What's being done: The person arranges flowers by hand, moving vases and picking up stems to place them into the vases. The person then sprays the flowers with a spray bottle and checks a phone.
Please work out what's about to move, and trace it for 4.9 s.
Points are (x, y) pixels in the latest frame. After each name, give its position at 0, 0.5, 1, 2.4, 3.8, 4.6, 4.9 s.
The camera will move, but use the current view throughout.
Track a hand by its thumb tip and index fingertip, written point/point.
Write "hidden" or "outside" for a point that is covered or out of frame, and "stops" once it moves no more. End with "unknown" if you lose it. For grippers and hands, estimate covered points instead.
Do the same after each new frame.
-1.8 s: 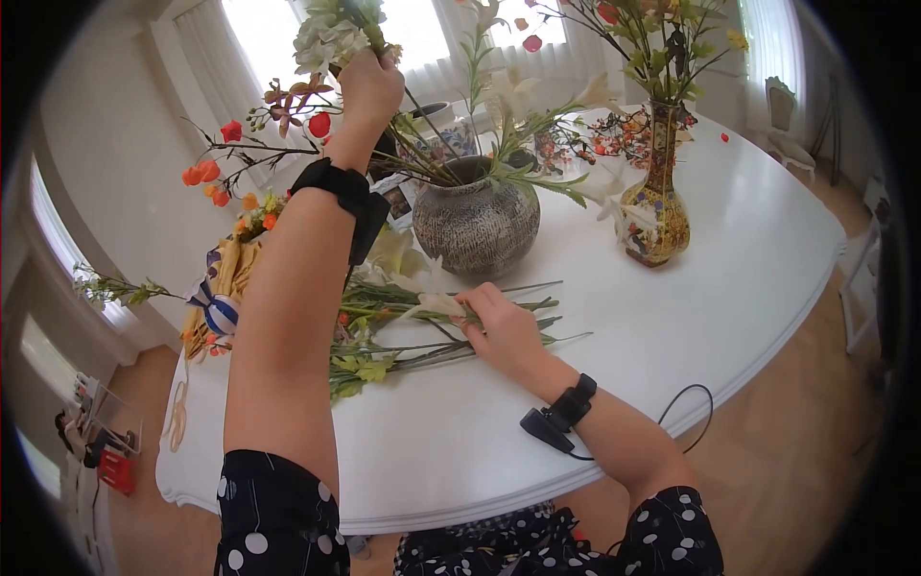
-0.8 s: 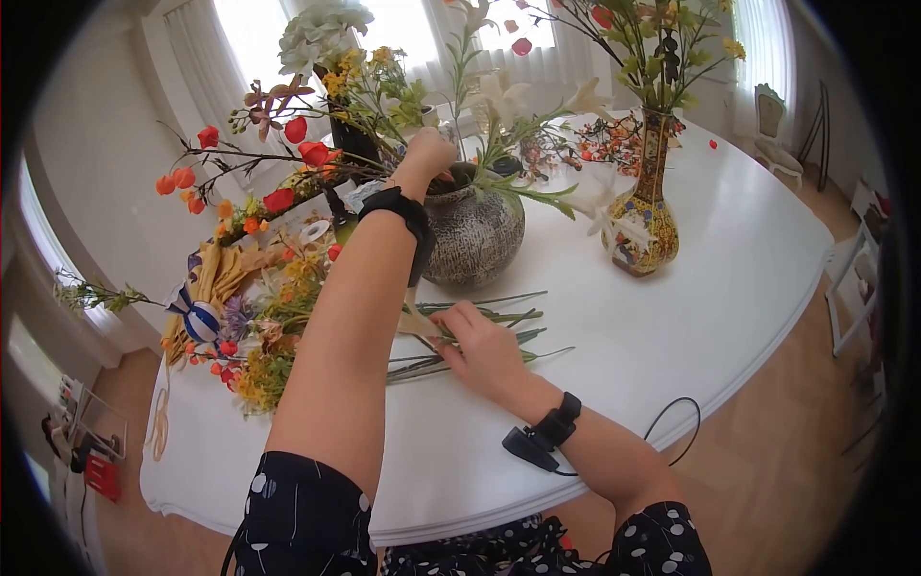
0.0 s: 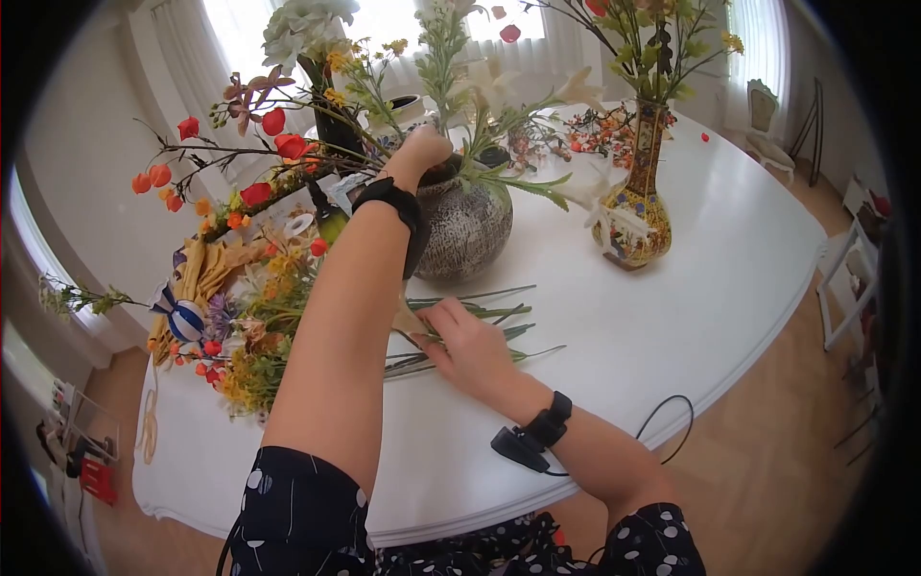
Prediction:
white lily blossom: (409, 321) (410, 323) (404, 322) (410, 313) (432, 303) (436, 301) (465, 276)
leafy stem with large yellow daisies: (269, 360) (269, 360) (269, 360) (269, 360) (269, 360) (261, 379) (253, 259)
left hand: (448, 146)/(441, 154) (443, 146)/(442, 153) (444, 146)/(443, 152) (365, 372)/(385, 361) (336, 361)/(359, 361) (348, 369)/(367, 371) (350, 370)/(369, 374)
right hand: (424, 341)/(424, 321) (424, 343)/(424, 321) (426, 345)/(423, 322) (431, 340)/(429, 331) (431, 322)/(433, 315) (449, 327)/(440, 311) (462, 303)/(465, 298)

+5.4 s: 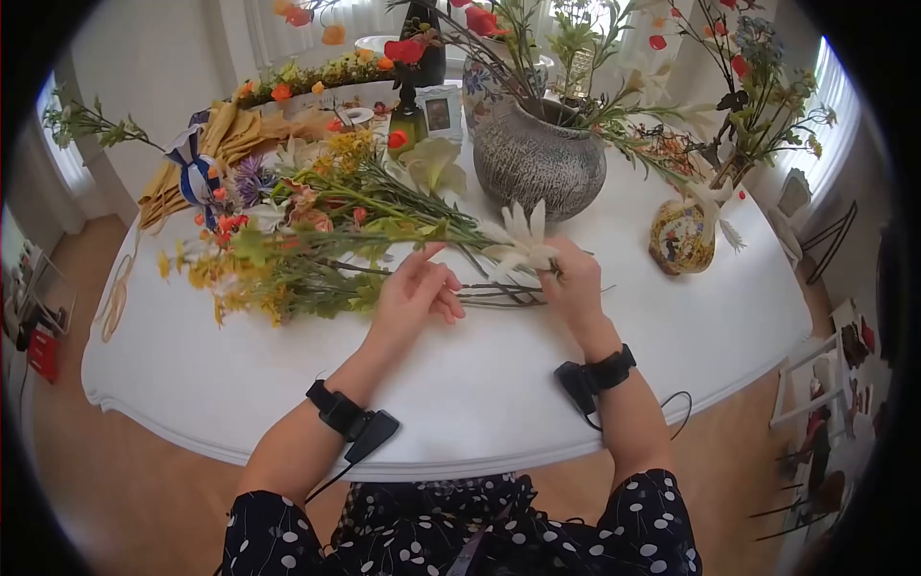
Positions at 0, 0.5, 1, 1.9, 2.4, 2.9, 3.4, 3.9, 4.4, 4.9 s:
white lily blossom: (524, 245) (537, 239) (521, 250) (517, 254) (516, 262) (516, 265) (500, 258) (483, 280) (514, 245) (507, 250)
leafy stem with large yellow daisies: (281, 259) (225, 286) outside outside (555, 11) (603, 37) (630, 47) stops
left hand: (443, 269)/(454, 252) (401, 226)/(419, 216) outside (568, 32)/(560, 47) (561, 112)/(552, 115) (563, 125)/(558, 118) (460, 161)/(466, 162) (452, 300)/(462, 318) (426, 282)/(442, 297) (431, 285)/(445, 293)
right hand: (542, 261)/(537, 244) (546, 260)/(548, 232) (538, 266)/(545, 239) (533, 272)/(542, 245) (537, 273)/(541, 249) (537, 274)/(540, 251) (530, 283)/(524, 263) (511, 295)/(498, 276) (531, 266)/(524, 250) (532, 275)/(525, 255)

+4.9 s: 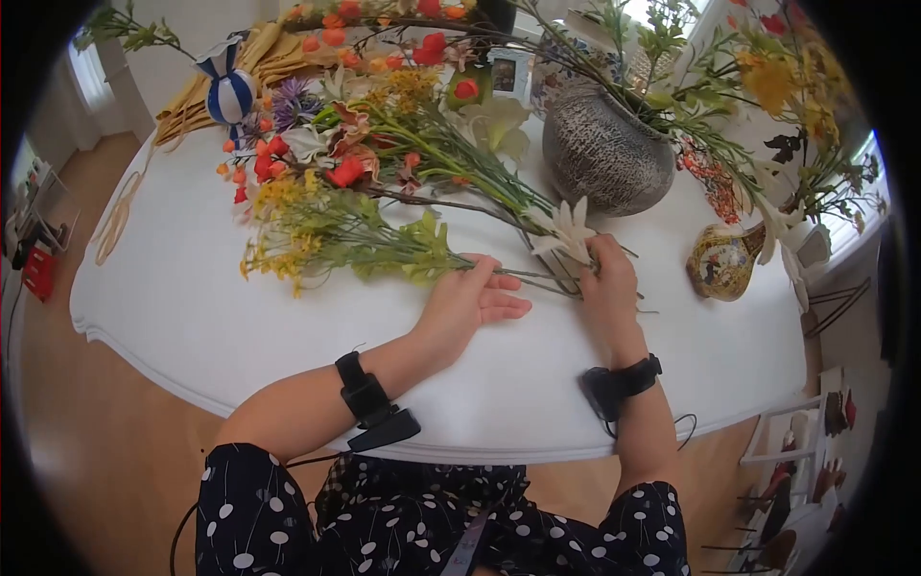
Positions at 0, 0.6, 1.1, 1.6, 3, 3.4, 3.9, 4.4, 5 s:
white lily blossom: (567, 235) (547, 258) (531, 263) (527, 278) stops
branching stem with yellow daisies: (324, 235) (308, 241) (353, 271) (448, 277) stops
dark branch with red and orange lantern flowers: (389, 32) (389, 32) (389, 32) (407, 26) outside outside outside outside outside
mauve orchid stem: outside outside outside outside outside (691, 3) outside outside outside
left hand: (488, 256)/(499, 267) (503, 265)/(507, 267) (540, 283)/(541, 310) (594, 10)/(575, 13) (640, 79)/(644, 71) (653, 91)/(657, 83) (659, 104)/(649, 86) (619, 86)/(596, 76) (635, 71)/(618, 59)
right hand: (587, 267)/(585, 245) (573, 281)/(565, 264) (551, 292)/(551, 280) (557, 294)/(551, 278) stops

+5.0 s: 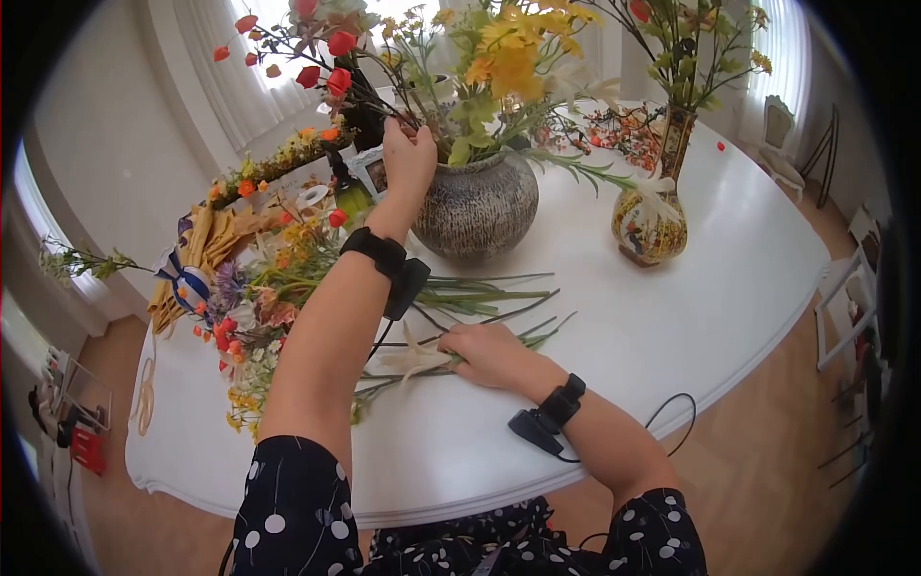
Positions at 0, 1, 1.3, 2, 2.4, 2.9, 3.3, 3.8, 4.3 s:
dark branch with red and orange lantern flowers: (295, 55) (308, 65) (310, 63) (341, 12) (379, 18) (339, 27) (289, 71) (276, 91) (245, 137)
mauve orchid stem: (338, 22) (372, 67) (370, 64) hidden hidden hidden (383, 1) stops
left hand: (426, 126)/(410, 126) (435, 117)/(424, 116) (434, 120)/(425, 128) (455, 105)/(442, 105) (468, 126)/(465, 137) (463, 112)/(461, 136) (448, 128)/(446, 141) (436, 142)/(418, 146) (436, 164)/(403, 159)

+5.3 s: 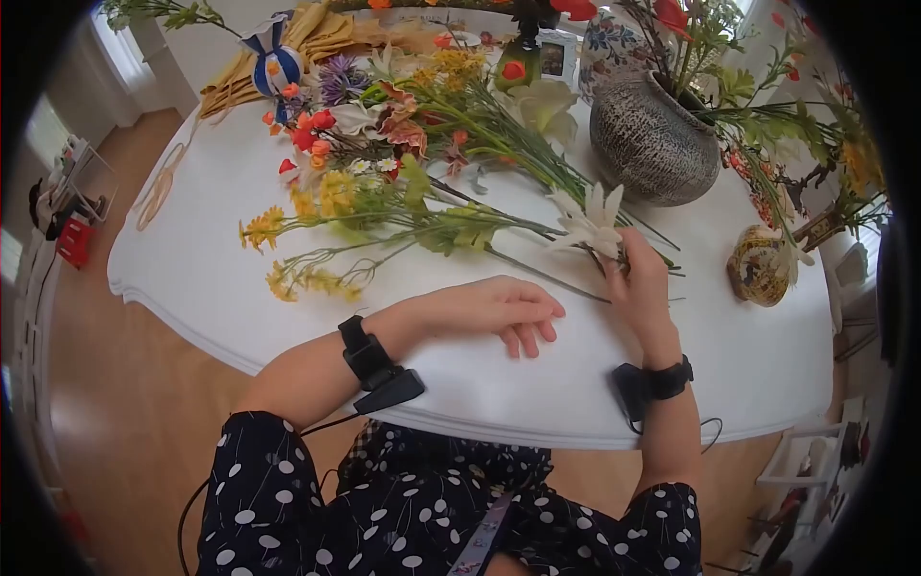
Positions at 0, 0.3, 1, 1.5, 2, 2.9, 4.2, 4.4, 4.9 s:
white lily blossom: (591, 226) (595, 230) (624, 210) (670, 206) (646, 205) (633, 208) (628, 216) (624, 215) (618, 214)
branching stem with yellow daisies: (345, 230) (358, 218) (333, 184) (100, 57) hidden hidden outside hidden hidden
left hand: (549, 312)/(562, 318) (522, 234)/(539, 227) (478, 193)/(504, 202) outside unknown
right hand: (609, 259)/(608, 238) (603, 258)/(606, 242) (631, 249)/(632, 236) (667, 237)/(676, 230) (652, 245)/(663, 232) (642, 251)/(654, 236) (637, 254)/(649, 240) (638, 253)/(646, 238) (633, 253)/(640, 240)

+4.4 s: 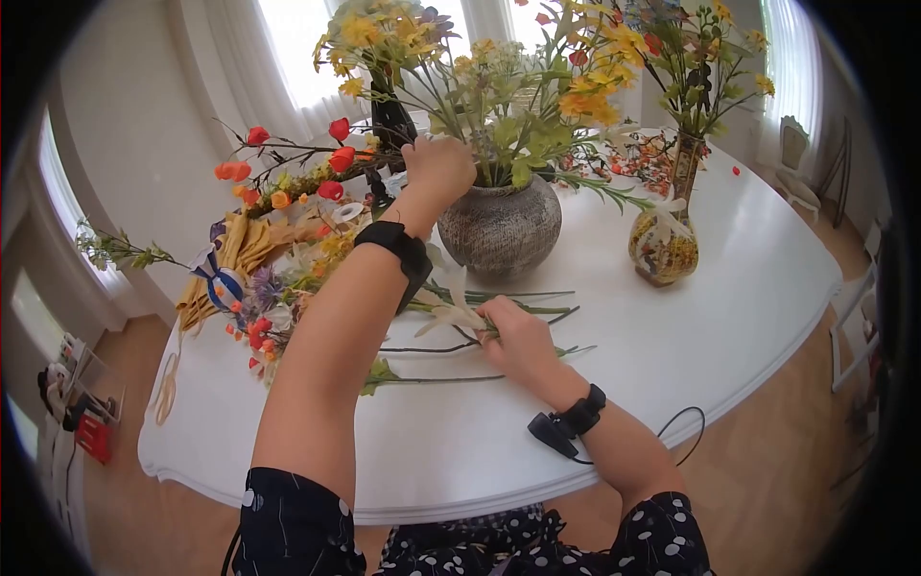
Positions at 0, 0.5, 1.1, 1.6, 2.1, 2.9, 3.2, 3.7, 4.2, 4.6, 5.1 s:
white lily blossom: (453, 311) (453, 312) (453, 314) (455, 314) (457, 316) (448, 342) (463, 308) (466, 312) (473, 298) (455, 341) (446, 341)
branching stem with yellow daisies: (386, 50) (368, 46) (390, 61) (388, 102) stops
leafy stem with small white daisies: (273, 367) (273, 367) (273, 367) (273, 367) (273, 367) (273, 367) (268, 380) (246, 385) (220, 364) (128, 309) hidden
left hand: (465, 156)/(455, 160) (441, 130)/(426, 142) (463, 152)/(444, 155) (466, 171)/(464, 169) (394, 342)/(416, 346) (411, 373)/(433, 374) (395, 365)/(411, 365) (392, 365)/(411, 369) (324, 346)/(350, 351) (214, 250)/(247, 246) (345, 78)/(357, 95)
right hand: (482, 330)/(481, 317) (481, 332)/(481, 320) (478, 336)/(476, 322) (477, 336)/(477, 320) (485, 340)/(484, 330) (473, 354)/(466, 344) (480, 332)/(472, 322) (483, 331)/(477, 322) (488, 322)/(481, 305) (472, 353)/(465, 336) (470, 355)/(463, 338)

